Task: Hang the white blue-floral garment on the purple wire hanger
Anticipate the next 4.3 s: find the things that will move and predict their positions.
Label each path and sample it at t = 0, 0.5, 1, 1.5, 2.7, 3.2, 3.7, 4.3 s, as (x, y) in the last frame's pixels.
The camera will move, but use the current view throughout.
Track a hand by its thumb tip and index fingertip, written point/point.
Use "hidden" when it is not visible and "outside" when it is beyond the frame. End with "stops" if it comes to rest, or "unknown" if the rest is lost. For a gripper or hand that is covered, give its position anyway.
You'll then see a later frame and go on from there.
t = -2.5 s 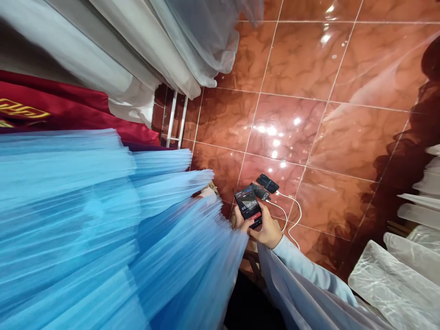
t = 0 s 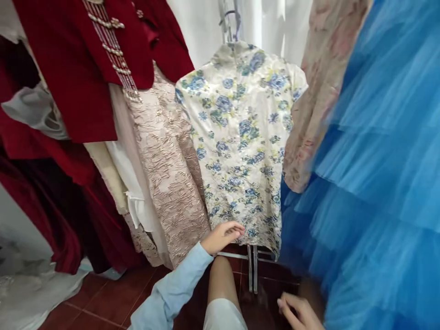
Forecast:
white blue-floral garment: (241, 147) (241, 147) (238, 152) (239, 151) (234, 147) (253, 159) (251, 151) (265, 200)
purple wire hanger: (234, 32) (234, 32) (234, 32) (234, 32) (234, 32) (234, 71) (247, 51) (257, 146)
left hand: (243, 235)/(245, 233) (190, 107)/(197, 106) (231, 49)/(234, 53) (230, 53)/(232, 56) (174, 51)/(173, 55) (181, 74)/(178, 81) (185, 58)/(183, 68) (214, 150)/(214, 153)

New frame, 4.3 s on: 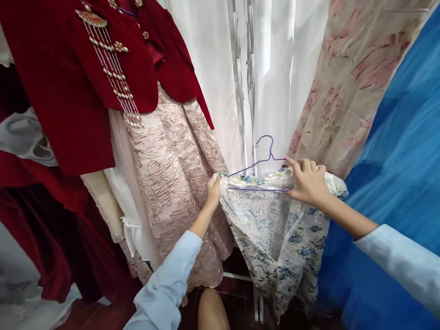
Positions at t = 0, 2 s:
white blue-floral garment: (278, 234) (275, 287)
purple wire hanger: (268, 171) (266, 201)
left hand: (221, 176)/(221, 178) (257, 261)/(258, 265)
right hand: (284, 186)/(288, 159) (300, 262)/(300, 261)

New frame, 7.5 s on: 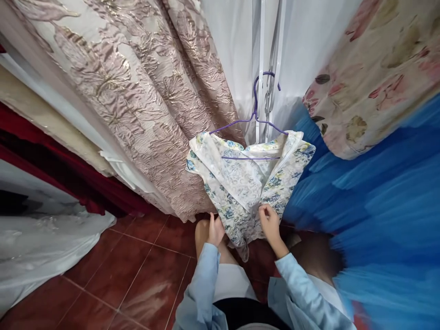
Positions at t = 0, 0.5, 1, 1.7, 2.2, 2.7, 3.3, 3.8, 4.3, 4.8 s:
white blue-floral garment: (249, 183) (247, 180) (251, 182) (260, 178) (257, 167) (271, 174) (265, 169) (261, 172) (261, 179) (260, 181)
left hand: (214, 211)/(229, 208) (231, 205)/(222, 199) (218, 146)/(213, 144) (240, 152)/(232, 146) (255, 160)/(256, 157) (270, 166)/(267, 171) (244, 190)/(240, 180) (243, 225)/(245, 224) (252, 238)/(254, 238) (262, 251)/(263, 253)
right hand: (260, 208)/(260, 213) (267, 165)/(272, 175) (256, 167)/(264, 175) (267, 164)/(271, 171) (248, 174)/(248, 171) (249, 217)/(253, 216) (252, 214)/(255, 222) (240, 219)/(245, 227) (246, 213)/(251, 223) (254, 142)/(255, 149)

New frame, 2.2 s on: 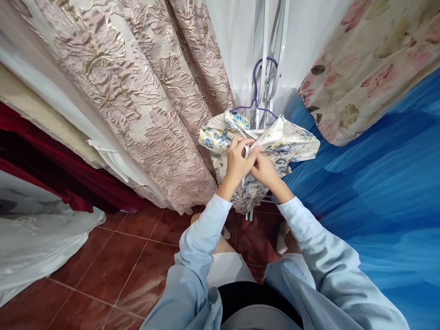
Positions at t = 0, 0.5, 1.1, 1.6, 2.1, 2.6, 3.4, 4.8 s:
white blue-floral garment: (256, 154) (268, 162) (261, 160) (257, 162) (257, 168) (258, 169) (254, 165) (250, 169)
purple wire hanger: (254, 115) (254, 115) (254, 115) (254, 115) (254, 115) (254, 115) (254, 115) (244, 128)
left hand: (255, 147)/(256, 144) (270, 151)/(267, 156) (243, 177)/(239, 167) (240, 214)/(243, 213) (249, 225)/(251, 225) (259, 236)/(259, 237) (251, 135)/(251, 137) (197, 147)/(191, 144)
right hand: (247, 161)/(246, 159) (246, 205)/(249, 205) (249, 202)/(252, 210) (238, 207)/(243, 215) (244, 201)/(249, 210) (255, 127)/(256, 134) (250, 137)/(254, 146) (247, 140)/(238, 149)

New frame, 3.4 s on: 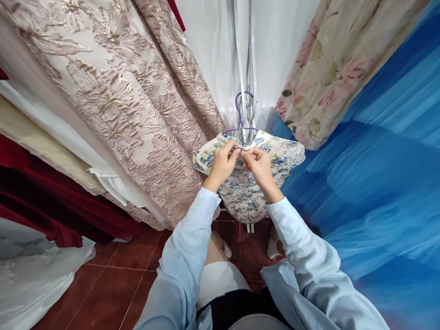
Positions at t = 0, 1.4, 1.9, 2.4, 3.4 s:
white blue-floral garment: (246, 174) (245, 179) (248, 199) (252, 222) (267, 209)
purple wire hanger: (241, 130) (235, 144) (239, 145) (245, 144) (243, 140)
left hand: (241, 149)/(241, 151) (194, 164)/(188, 162) unknown
right hand: (240, 151)/(244, 159) (238, 153)/(232, 162) (232, 159)/(224, 165) (236, 160)/(231, 163) (283, 184)/(288, 185)

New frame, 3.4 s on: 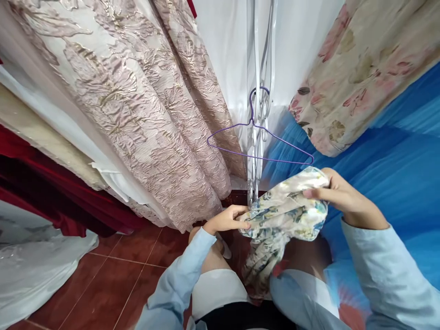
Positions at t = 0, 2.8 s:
white blue-floral garment: (278, 220) (248, 171)
left hand: (253, 230)/(252, 224) (209, 136)/(206, 138)
right hand: (300, 196)/(305, 196) (290, 133)/(285, 134)

